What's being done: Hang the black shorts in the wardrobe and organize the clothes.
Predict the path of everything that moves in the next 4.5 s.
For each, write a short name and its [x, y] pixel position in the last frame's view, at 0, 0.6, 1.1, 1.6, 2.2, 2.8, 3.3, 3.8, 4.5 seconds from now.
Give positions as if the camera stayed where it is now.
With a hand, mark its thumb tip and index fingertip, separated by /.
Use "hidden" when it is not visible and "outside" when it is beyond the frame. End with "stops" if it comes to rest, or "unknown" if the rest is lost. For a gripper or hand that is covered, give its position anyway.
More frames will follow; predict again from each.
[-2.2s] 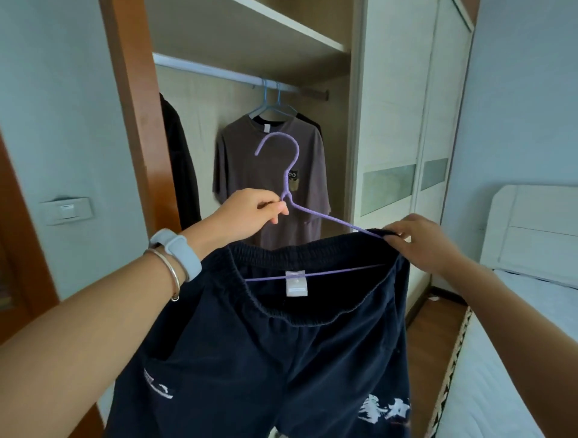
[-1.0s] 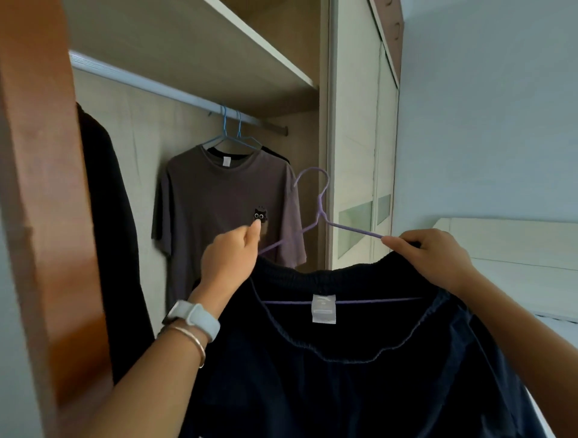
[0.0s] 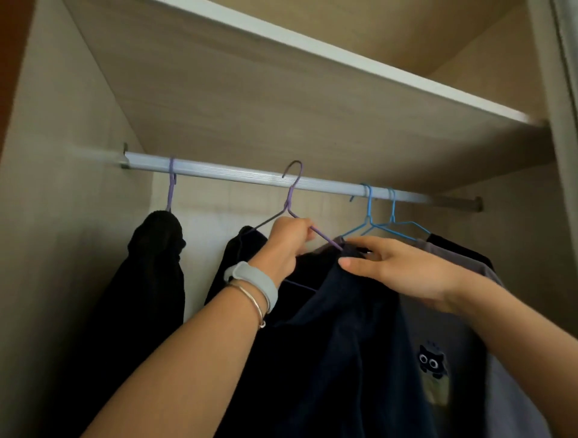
navy-black printed shorts on purple hanger: [321, 357] [269, 328] [287, 324] [261, 315] [192, 318] [192, 324] stops
black garment on purple hanger: [131, 316] [131, 316] [229, 346] [182, 325] [142, 327] [382, 278] stops
gray cat T-shirt on blue hanger: [456, 357] [456, 357] [456, 357] [456, 357] [456, 357] [456, 357] [512, 321] [448, 320] [258, 329]
black T-shirt on blue hanger: [465, 253] [465, 253] [465, 253] [465, 253] [465, 253] [465, 253] [465, 253] [433, 322] [287, 320]
left hand: [310, 224]/[317, 224] [265, 216]/[275, 224] [187, 221]/[171, 211] [133, 218]/[119, 216] [149, 212]/[137, 211] [304, 245]/[288, 248] [409, 241]/[415, 253] [369, 241]/[384, 245] [245, 229]/[254, 232]
right hand: [335, 258]/[327, 248] [287, 245]/[285, 255] [278, 226]/[278, 232] [248, 227]/[258, 233] [195, 222]/[184, 227] [368, 248]/[359, 255] [431, 258]/[445, 272] [440, 247]/[443, 260] [314, 238]/[319, 254]

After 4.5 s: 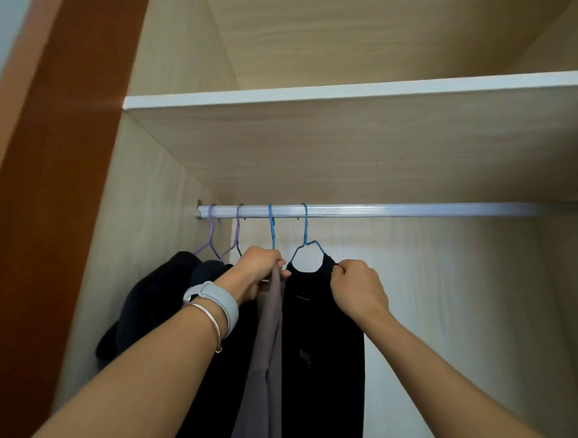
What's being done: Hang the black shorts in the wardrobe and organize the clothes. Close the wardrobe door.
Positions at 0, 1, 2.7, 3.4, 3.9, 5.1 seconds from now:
navy-black printed shorts on purple hanger: [226, 366] [226, 366] outside outside stops
gray cat T-shirt on blue hanger: [264, 361] outside outside stops
black T-shirt on blue hanger: [321, 357] [306, 422] outside stops
left hand: [277, 263]/[283, 266] [274, 298]/[259, 276] outside unknown
right hand: [345, 269]/[344, 287] [305, 322]/[312, 297] outside unknown

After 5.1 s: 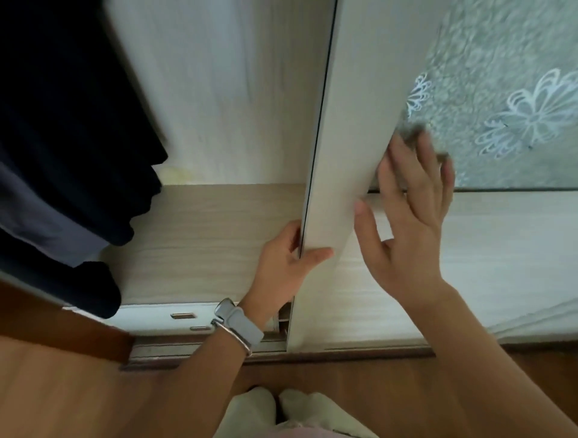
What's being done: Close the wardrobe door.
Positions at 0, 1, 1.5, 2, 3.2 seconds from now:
sliding wardrobe door with glass strip: [433, 181] [68, 110] outside outside outside
left hand: [331, 249]/[323, 225] [38, 249]/outside outside outside outside
right hand: [364, 191]/[384, 146] outside outside outside outside

